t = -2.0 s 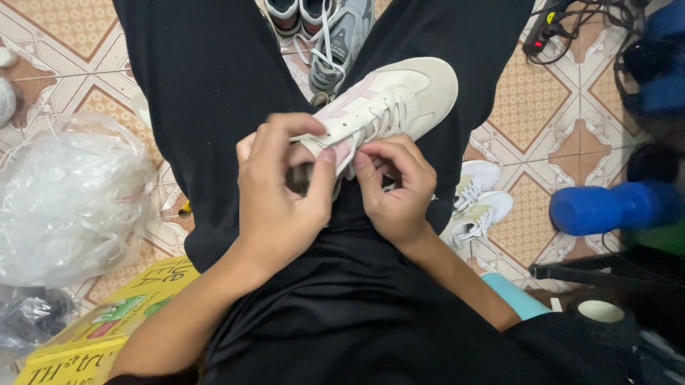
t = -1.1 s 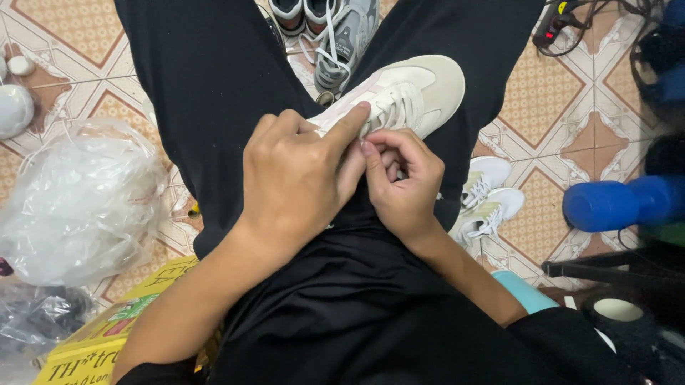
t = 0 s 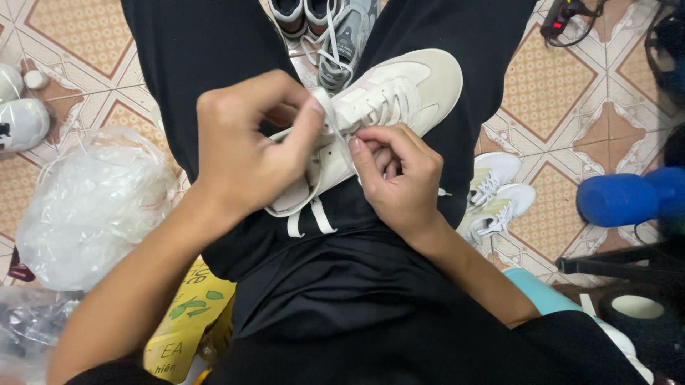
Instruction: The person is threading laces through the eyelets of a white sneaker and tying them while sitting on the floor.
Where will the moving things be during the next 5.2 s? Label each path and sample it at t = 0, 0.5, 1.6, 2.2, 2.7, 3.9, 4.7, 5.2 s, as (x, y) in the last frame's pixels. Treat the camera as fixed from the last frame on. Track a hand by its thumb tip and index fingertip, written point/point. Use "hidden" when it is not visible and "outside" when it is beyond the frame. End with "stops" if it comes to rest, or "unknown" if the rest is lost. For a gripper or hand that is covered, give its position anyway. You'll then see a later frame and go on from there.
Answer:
white sneaker with pink stripes: (366, 120) (359, 118) (359, 123) (361, 142) (357, 140) (360, 138) (366, 130) (364, 130)
white shoelace: (340, 134) (370, 132) (380, 169) (367, 191) (364, 186) (361, 186) (371, 167) (370, 165)
left hand: (312, 106)/(310, 113) (319, 154)/(306, 130) (344, 179)/(333, 184) (341, 211)/(334, 208) (361, 230)/(342, 207) (348, 204)/(317, 183) (352, 175)/(340, 172) (352, 175)/(341, 175)
right hand: (355, 144)/(358, 138) (359, 151)/(360, 136) (363, 164)/(372, 140) (365, 181)/(375, 183) (371, 172)/(370, 169) (364, 168)/(371, 165) (376, 182)/(378, 179) (376, 173)/(378, 174)

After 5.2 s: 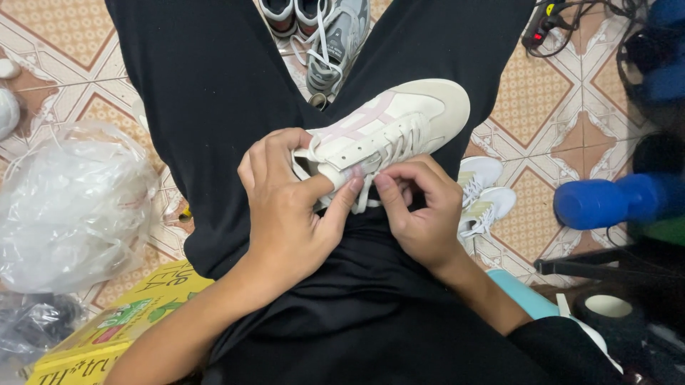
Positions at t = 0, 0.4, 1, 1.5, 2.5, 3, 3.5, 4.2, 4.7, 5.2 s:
white sneaker with pink stripes: (369, 136) (369, 135) (368, 135) (368, 138) (362, 143) stops
white shoelace: (372, 171) (373, 163) (378, 161) (379, 175) (383, 197) (384, 189) (385, 172) (385, 165) (387, 167) (385, 188)
left hand: (358, 182)/(345, 181) (357, 185)/(346, 180) (361, 183)/(345, 181) (361, 188)/(345, 190) (364, 202)/(350, 195) (363, 198)/(347, 196) (364, 195)/(346, 197) (365, 195)/(345, 196) (367, 197)/(349, 196) (368, 199)/(351, 201)
right hand: (379, 179)/(381, 180) (374, 173)/(379, 175) (377, 169)/(380, 152) (380, 174)/(379, 159) (390, 185)/(388, 180) (396, 191)/(394, 179) (382, 186)/(385, 184) (383, 176)/(391, 161) (385, 175)/(387, 166) (394, 177)/(391, 175)

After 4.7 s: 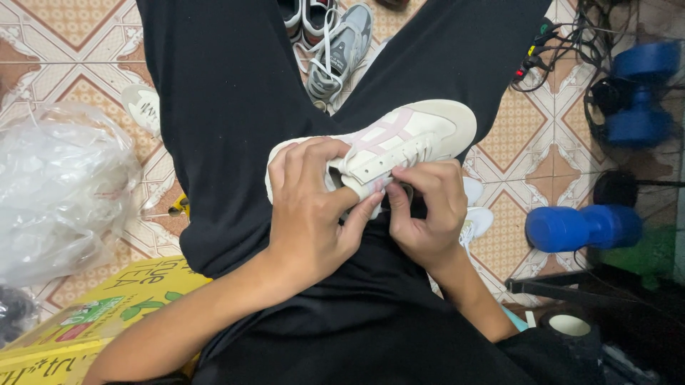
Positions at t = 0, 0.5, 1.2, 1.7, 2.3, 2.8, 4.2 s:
white sneaker with pink stripes: (375, 150) (374, 150) (393, 150) (426, 167) (405, 153) (401, 152) (387, 153)
white shoelace: (394, 173) (393, 193) (415, 122) (474, 88) (416, 102) (401, 93) (390, 135)
left hand: (378, 199)/(359, 198) (378, 201)/(359, 202) (372, 165)/(340, 156) (433, 141)/(426, 144) (447, 127)/(452, 118) (437, 118)/(446, 108) (417, 75)/(408, 82)
right hand: (391, 182)/(396, 172) (402, 182)/(400, 180) (463, 49)/(480, 43) outside (384, 190)/(394, 178) (379, 185)/(386, 184) (402, 177)/(411, 189)

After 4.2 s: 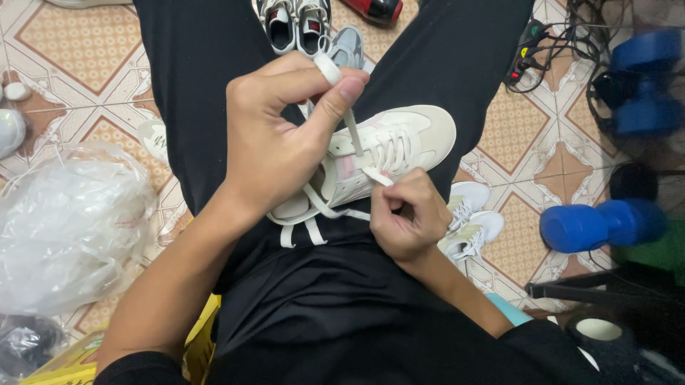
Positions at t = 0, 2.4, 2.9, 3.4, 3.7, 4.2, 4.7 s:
white shoelace: (356, 141) hidden (484, 176) (398, 191) (469, 130) (367, 202) (393, 225)
left hand: (359, 84)/(355, 91) (357, 181)/(357, 148) (338, 173)/(350, 152) (332, 173)/(350, 161) (308, 176)/(309, 170) (361, 287)/(348, 284) (420, 354)/(438, 350)

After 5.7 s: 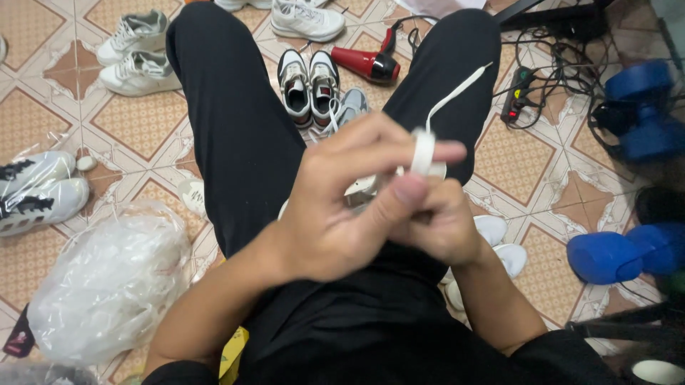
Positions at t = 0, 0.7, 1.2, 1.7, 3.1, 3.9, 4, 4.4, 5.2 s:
white shoelace: (423, 153) (384, 154) (449, 171) hidden (457, 135) (422, 152) (422, 154) (447, 152) (392, 169)
left hand: (417, 182)/(448, 156) (353, 226)/(338, 203) (336, 216)/(332, 196) (339, 215)/(344, 219) (371, 184)/(366, 170) (284, 86)/(288, 74) (277, 86)/(269, 60) (313, 211)/(310, 214) (341, 215)/(334, 219)
right hand: (386, 227)/(387, 218) (390, 177)/(394, 169) (557, 128)/(561, 117) unknown

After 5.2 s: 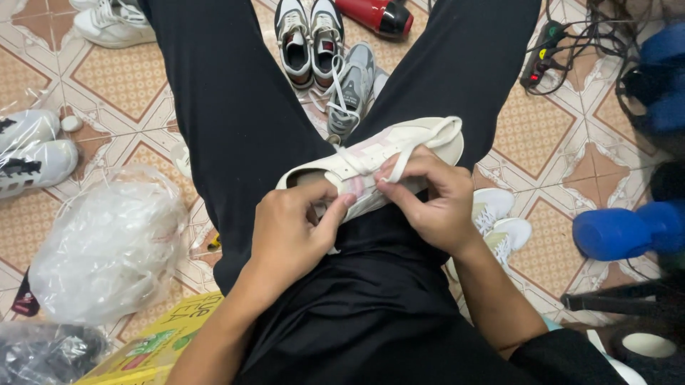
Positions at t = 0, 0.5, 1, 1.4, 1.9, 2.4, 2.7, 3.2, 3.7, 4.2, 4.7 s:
white sneaker with pink stripes: (369, 169) (359, 172) (353, 170) (353, 168) (355, 169) (355, 168) (355, 170) (357, 170) (360, 168) (367, 167) (373, 166)
white shoelace: (405, 152) (392, 148) (377, 147) (367, 152) (367, 157) (359, 157) (358, 158) (365, 156) (359, 152) (364, 145) (367, 146)
left hand: (344, 202)/(337, 206) (341, 202)/(335, 208) (343, 200)/(333, 212) (343, 200)/(333, 214) (341, 196)/(332, 207) (340, 195)/(332, 205) (341, 197)/(332, 206) (342, 197)/(334, 203) (342, 186)/(332, 198) (353, 162)/(349, 194) (355, 162)/(360, 189)
right hand: (376, 185)/(388, 182) (371, 166)/(379, 169) (368, 165)/(377, 166) (362, 164)/(366, 168) (367, 173)/(365, 177) (368, 166)/(364, 164) (370, 166)/(367, 161) (373, 173)/(375, 168) (367, 171)/(373, 162) (367, 179)/(373, 178) (373, 173)/(380, 174)

